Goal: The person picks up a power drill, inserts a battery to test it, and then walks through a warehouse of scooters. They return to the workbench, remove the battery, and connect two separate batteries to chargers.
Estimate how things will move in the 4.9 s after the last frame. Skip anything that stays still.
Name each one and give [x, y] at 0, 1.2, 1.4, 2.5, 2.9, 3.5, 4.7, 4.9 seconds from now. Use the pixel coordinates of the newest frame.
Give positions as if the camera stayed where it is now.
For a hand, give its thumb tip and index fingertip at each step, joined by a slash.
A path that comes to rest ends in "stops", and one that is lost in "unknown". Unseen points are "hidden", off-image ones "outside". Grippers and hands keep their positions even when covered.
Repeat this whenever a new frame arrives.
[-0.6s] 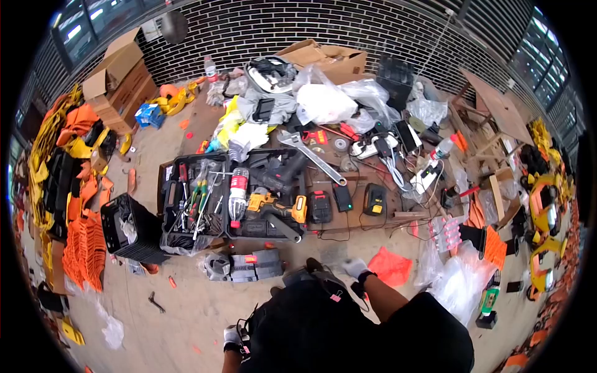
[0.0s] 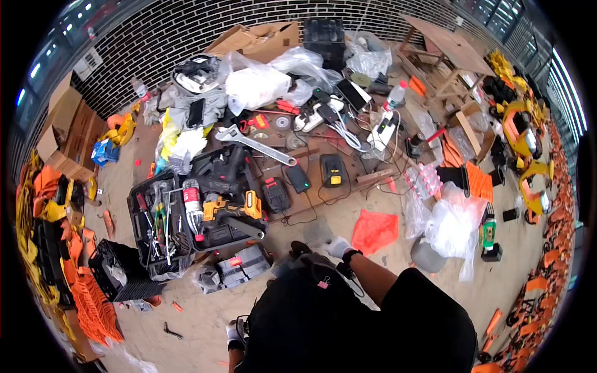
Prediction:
left hand: [242, 316]/[242, 318] [243, 315]/[245, 317] [245, 315]/[246, 320] [250, 315]/[251, 319] [257, 310]/[261, 314] [243, 298]/[243, 296] [385, 320]/[390, 318] [418, 339]/[422, 337]
right hand: [322, 243]/[325, 245] [322, 239]/[327, 241] [321, 240]/[326, 241] [328, 240]/[329, 239] [334, 235]/[335, 236] [354, 238]/[355, 238] [348, 370]/[343, 358] outside/[370, 368]

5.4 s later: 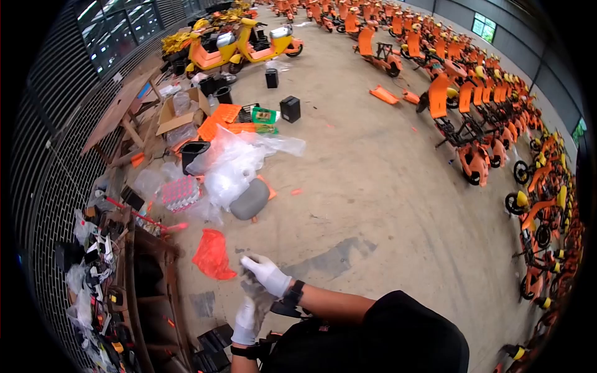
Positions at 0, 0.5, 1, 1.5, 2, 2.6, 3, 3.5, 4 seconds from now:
left hand: [242, 294]/[259, 285] [289, 299]/[294, 298] [287, 312]/[291, 308] [251, 340]/[242, 338] outside outside outside outside outside
right hand: [241, 255]/[240, 263] [232, 280]/[236, 274] [224, 295]/[226, 302] [240, 317]/[242, 317] [296, 300]/[300, 298] [305, 305]/[310, 302] [292, 349]/[295, 345] outside outside

